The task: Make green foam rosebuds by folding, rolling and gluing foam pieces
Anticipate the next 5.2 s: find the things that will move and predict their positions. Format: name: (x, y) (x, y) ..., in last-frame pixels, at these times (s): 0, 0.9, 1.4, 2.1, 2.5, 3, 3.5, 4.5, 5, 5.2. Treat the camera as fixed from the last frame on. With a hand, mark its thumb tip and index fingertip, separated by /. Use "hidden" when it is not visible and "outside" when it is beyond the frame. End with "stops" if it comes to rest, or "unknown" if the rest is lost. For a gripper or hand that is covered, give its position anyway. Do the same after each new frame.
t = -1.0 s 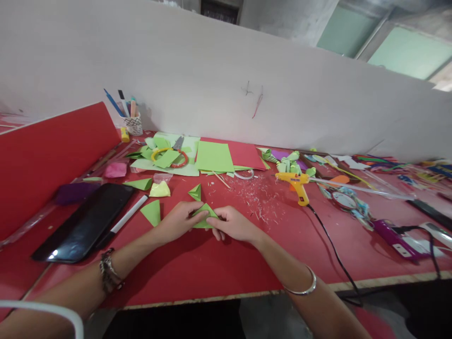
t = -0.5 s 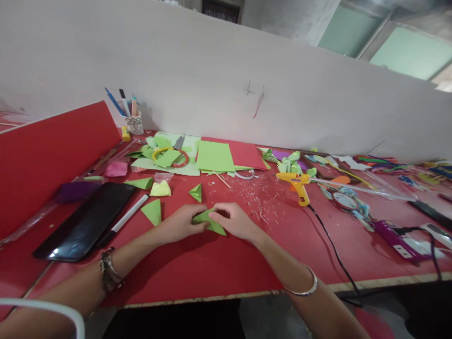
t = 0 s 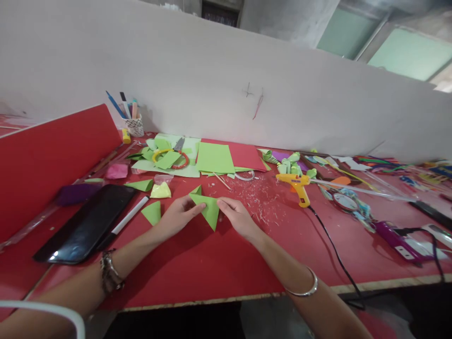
left hand: (206, 205)/(205, 205) (203, 206)/(202, 215) (201, 205)/(200, 223) (210, 215)/(217, 207) (209, 213)/(214, 207) (209, 213)/(208, 206) (208, 209)/(200, 219) (205, 205)/(196, 219) (207, 213)/(210, 227) (204, 220)/(213, 227)
right hand: (217, 201)/(216, 213) (212, 216)/(207, 211) (214, 209)/(214, 211) (214, 214)/(209, 194) (212, 215)/(207, 192) (213, 209)/(212, 210) (212, 210)/(212, 204) (214, 216)/(206, 210) (214, 212)/(213, 215) (214, 210)/(215, 213)

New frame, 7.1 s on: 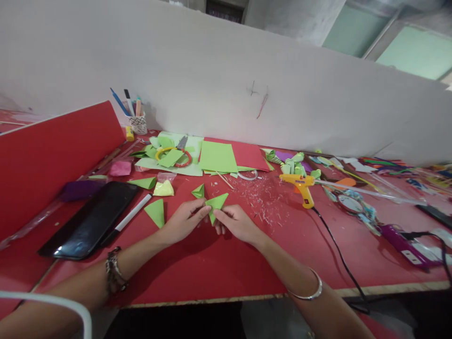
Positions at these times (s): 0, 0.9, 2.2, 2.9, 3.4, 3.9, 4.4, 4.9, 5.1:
folded green foam triangle: (215, 204) (215, 206) (211, 218) (224, 197) stops
folded green foam triangle: (199, 192) (199, 192) (199, 192) (199, 192) (200, 194) (201, 200) stops
thin wooden stick: (226, 181) (226, 181) (226, 181) (226, 181) (226, 181) (226, 177) (225, 173) (232, 172) (235, 177)
left hand: (211, 208)/(205, 221) (212, 210)/(209, 231) (211, 207)/(201, 224) (207, 203)/(204, 217) (196, 203)/(205, 191) (196, 205)/(203, 197) (201, 207)/(205, 198) (201, 207)/(202, 189) (203, 208)/(202, 197)
right hand: (214, 209)/(216, 226) (220, 201)/(220, 217) (218, 204)/(219, 212) (233, 193)/(231, 189) (234, 198)/(228, 191) (225, 182)/(219, 179) (234, 179)/(229, 177) (250, 177)/(249, 185) (250, 191)/(244, 194)

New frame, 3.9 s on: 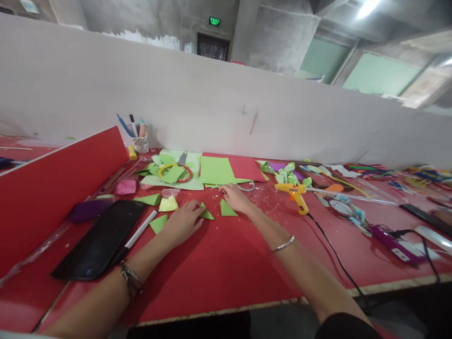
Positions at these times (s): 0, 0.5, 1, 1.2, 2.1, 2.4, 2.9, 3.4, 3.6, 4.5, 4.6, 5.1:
folded green foam triangle: (227, 209) (227, 209) (227, 209) (227, 209) (227, 209) (229, 206) (231, 211) (218, 224) (224, 227) (228, 229) (225, 234) (222, 233)
thin wooden stick: (226, 189) (225, 187) (232, 185) (236, 190) (231, 197) (222, 197) (213, 222) (202, 238) (208, 233) (215, 226) (216, 229) (219, 232)
left hand: (200, 219)/(207, 210) (205, 220)/(208, 211) (205, 220)/(205, 203) (207, 221)/(205, 211) (202, 219)/(201, 207) (201, 216)/(205, 206) (200, 215)/(203, 201) (201, 212)/(209, 206) (208, 219)/(215, 218) (211, 220)/(214, 218) (213, 224)/(216, 220) (224, 247)/(223, 232)
right hand: (225, 194)/(219, 192) (234, 192)/(229, 189) (249, 189)/(249, 197) (250, 201)/(245, 205) (233, 215)/(231, 201) (230, 211)/(231, 211) (236, 220)/(235, 223) (224, 244)/(217, 229) (230, 240)/(219, 230) (230, 239)/(222, 229) (226, 241)/(223, 232) (226, 241)/(226, 236)

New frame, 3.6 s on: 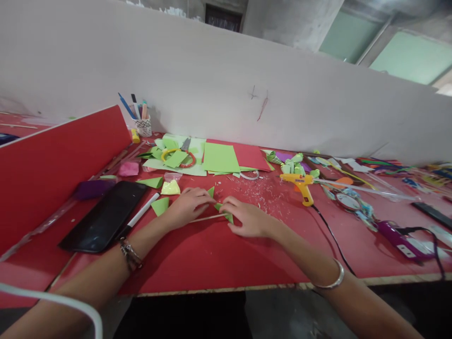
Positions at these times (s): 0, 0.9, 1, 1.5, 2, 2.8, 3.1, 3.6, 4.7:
thin wooden stick: (208, 218) (216, 211) (217, 213) (219, 217) (219, 218) (218, 219) (222, 222) (222, 221) hidden
left hand: (209, 203)/(216, 203) (212, 204)/(216, 204) (214, 209)/(218, 206) (224, 231)/(223, 217) (219, 223)/(220, 218) (221, 222)/(217, 220) (220, 222)/(221, 220) (219, 221)/(218, 224) (217, 221)/(217, 227)
right hand: (230, 225)/(220, 215) (230, 224)/(223, 214) (227, 226)/(224, 217) (226, 225)/(226, 221) (226, 226)/(223, 220) (227, 221)/(223, 223) (227, 222)/(225, 224) stops

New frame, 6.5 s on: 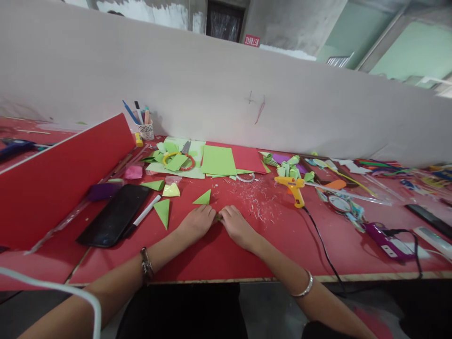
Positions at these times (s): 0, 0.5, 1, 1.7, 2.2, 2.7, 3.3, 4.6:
folded green foam triangle: (218, 217) (215, 210) (216, 204) (220, 203) (219, 206) (219, 212) (217, 212) (220, 198)
thin wooden stick: (212, 215) (210, 211) (210, 212) (211, 213) (208, 216) (208, 223) (203, 226) (215, 204)
left hand: (215, 218)/(211, 219) (208, 210)/(203, 212) (213, 206)/(210, 202) (221, 209)/(214, 229) (218, 211)/(212, 227) (217, 216)/(218, 232) (218, 220)/(216, 231) (220, 205)/(218, 215)
right hand: (221, 220)/(219, 221) (219, 211)/(217, 211) (220, 206)/(221, 209) (222, 219)/(220, 217) (229, 216)/(224, 214) (229, 220)/(225, 220) (224, 219)/(223, 218) (222, 203)/(221, 204)

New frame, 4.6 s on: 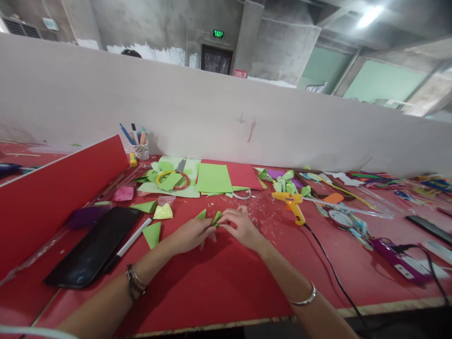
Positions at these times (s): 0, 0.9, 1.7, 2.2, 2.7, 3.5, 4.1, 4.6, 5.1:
folded green foam triangle: (217, 218) (220, 223) (220, 222) (221, 221) (215, 224) (216, 225) (218, 226) (215, 225) (214, 228)
left hand: (217, 227)/(215, 238) (216, 231)/(214, 236) (214, 225)/(204, 238) (208, 224)/(207, 225) (213, 221)/(210, 236) (215, 227)/(204, 244) (215, 225)/(205, 244) (208, 227)/(202, 231) (212, 229)/(204, 237)

